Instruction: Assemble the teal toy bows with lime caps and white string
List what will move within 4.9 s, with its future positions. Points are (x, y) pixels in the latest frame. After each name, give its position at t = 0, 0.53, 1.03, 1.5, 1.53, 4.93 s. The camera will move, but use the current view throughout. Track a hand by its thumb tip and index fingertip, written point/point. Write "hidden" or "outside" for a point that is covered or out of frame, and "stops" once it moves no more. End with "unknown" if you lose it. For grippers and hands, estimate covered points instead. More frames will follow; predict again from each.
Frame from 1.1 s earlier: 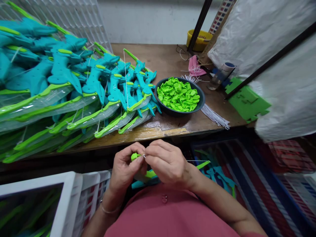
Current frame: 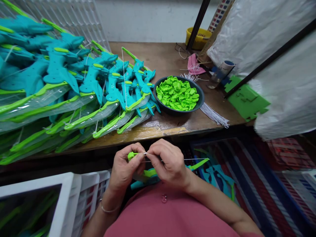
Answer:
white string: (188, 159) (187, 159) (187, 159) (156, 161) (157, 161) hidden
right hand: (149, 154)/(149, 161) (152, 154)/(151, 161) (146, 160)/(143, 157) (160, 159)/(161, 167) (162, 160)/(163, 168) (162, 158)/(159, 159)

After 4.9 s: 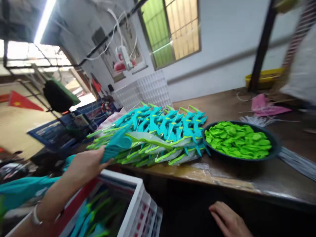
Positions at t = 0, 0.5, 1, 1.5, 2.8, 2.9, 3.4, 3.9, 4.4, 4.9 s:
teal toy bow with lime limbs: (84, 163) (220, 124) (244, 125) (197, 158) (197, 172) (197, 173) (198, 174) (200, 177) (200, 178) (201, 180)
lime plastic cap: hidden hidden hidden hidden (203, 176) (203, 179) (198, 177) (198, 182) (201, 183) (202, 184)
left hand: (113, 155)/(110, 155) (236, 148)/(222, 137) (306, 103)/(262, 111) (205, 154)/(199, 147) (195, 174)/(199, 163) (196, 176)/(199, 163) (197, 182)/(200, 167) (200, 188)/(205, 170) (203, 187)/(206, 173) (202, 187)/(206, 173)
right hand: (212, 210)/(208, 211) (244, 203)/(234, 183) (237, 232)/(225, 207) (242, 156)/(236, 156) (208, 177)/(204, 174) (210, 179)/(204, 175) (197, 187)/(193, 178) (202, 188)/(195, 179) (203, 186)/(204, 181) (202, 188)/(207, 172)

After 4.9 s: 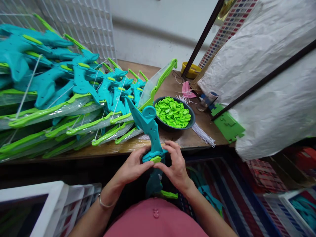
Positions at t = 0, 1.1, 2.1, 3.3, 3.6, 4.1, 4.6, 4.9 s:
teal toy bow with lime limbs: (155, 155) (147, 166) (147, 147) (158, 155) (157, 155) (158, 158) (161, 157) (161, 158)
lime plastic cap: (156, 159) (147, 172) hidden hidden hidden hidden hidden hidden
left hand: (156, 162)/(159, 147) (143, 165)/(155, 156) (154, 152)/(149, 144) (163, 159)/(161, 146) (165, 159)/(159, 147) (163, 161)/(158, 150) (167, 163)/(163, 150) (167, 165)/(161, 155)
right hand: (155, 162)/(162, 147) (153, 176)/(150, 153) (166, 111)/(167, 111) (167, 153)/(162, 153) (166, 156)/(163, 149) (163, 159)/(162, 151) (166, 159)/(165, 151) (164, 163)/(164, 155)

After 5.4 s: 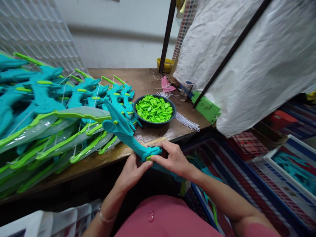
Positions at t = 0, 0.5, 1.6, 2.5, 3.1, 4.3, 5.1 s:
teal toy bow with lime limbs: (149, 153) (144, 163) (146, 164) (147, 169) (145, 169) (126, 161) (125, 162)
lime plastic cap: (150, 157) (146, 168) (148, 168) (149, 175) (146, 175) (127, 165) (125, 165)
white string: hidden hidden (161, 133) (154, 145) (151, 157) (184, 155) (176, 156)
left hand: (152, 160)/(148, 146) (143, 152)/(148, 153) (148, 153)/(152, 153) (151, 159)/(155, 159) (147, 159)/(148, 162) (124, 150)/(123, 156) (124, 152)/(121, 158)
right hand: (151, 156)/(153, 151) (177, 123)/(177, 126) (162, 147)/(161, 150) (179, 116)/(177, 116) (151, 149)/(150, 157) (226, 147)/(229, 145) (179, 156)/(177, 158)

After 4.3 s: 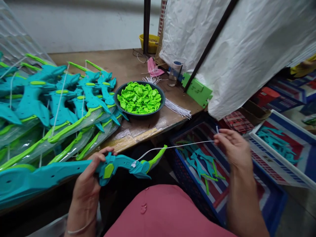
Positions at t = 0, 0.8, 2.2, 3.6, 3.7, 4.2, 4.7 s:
teal toy bow with lime limbs: (106, 167) (104, 169) (115, 162) (147, 179) (145, 182) (123, 200) (122, 204)
lime plastic cap: (109, 170) (104, 173) (118, 166) (148, 184) (147, 186) hidden hidden
white string: (175, 146) (168, 147) (170, 148) (166, 159) (159, 163) (87, 193) (87, 199)
left hand: (101, 156)/(103, 161) (100, 159)/(99, 165) (71, 157)/(86, 144) (88, 159)/(96, 152) (88, 164)/(97, 156) (66, 218)/(86, 201) (67, 215)/(88, 198)
right hand: (217, 133)/(219, 131) (171, 146)/(169, 149) (171, 148)/(171, 152) (138, 147)/(135, 146) (125, 148)/(124, 152) (92, 184)/(89, 199) (91, 190)/(89, 203)

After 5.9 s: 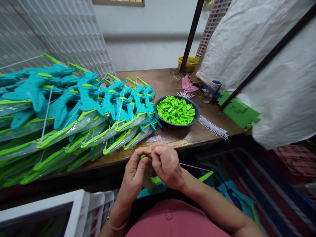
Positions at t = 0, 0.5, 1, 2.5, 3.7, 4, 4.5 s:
white string: (187, 166) (188, 165) (185, 167) (185, 170) (183, 169) (186, 170) (161, 168)
left hand: (148, 158)/(152, 154) (145, 158)/(148, 162) (147, 161)/(150, 163) (146, 159)/(147, 165) stops
right hand: (154, 153)/(151, 158) (155, 162)/(153, 167) (149, 156)/(151, 162) (150, 160)/(146, 162) (153, 158)/(149, 159) (147, 162)/(145, 162) (161, 159)/(159, 165)

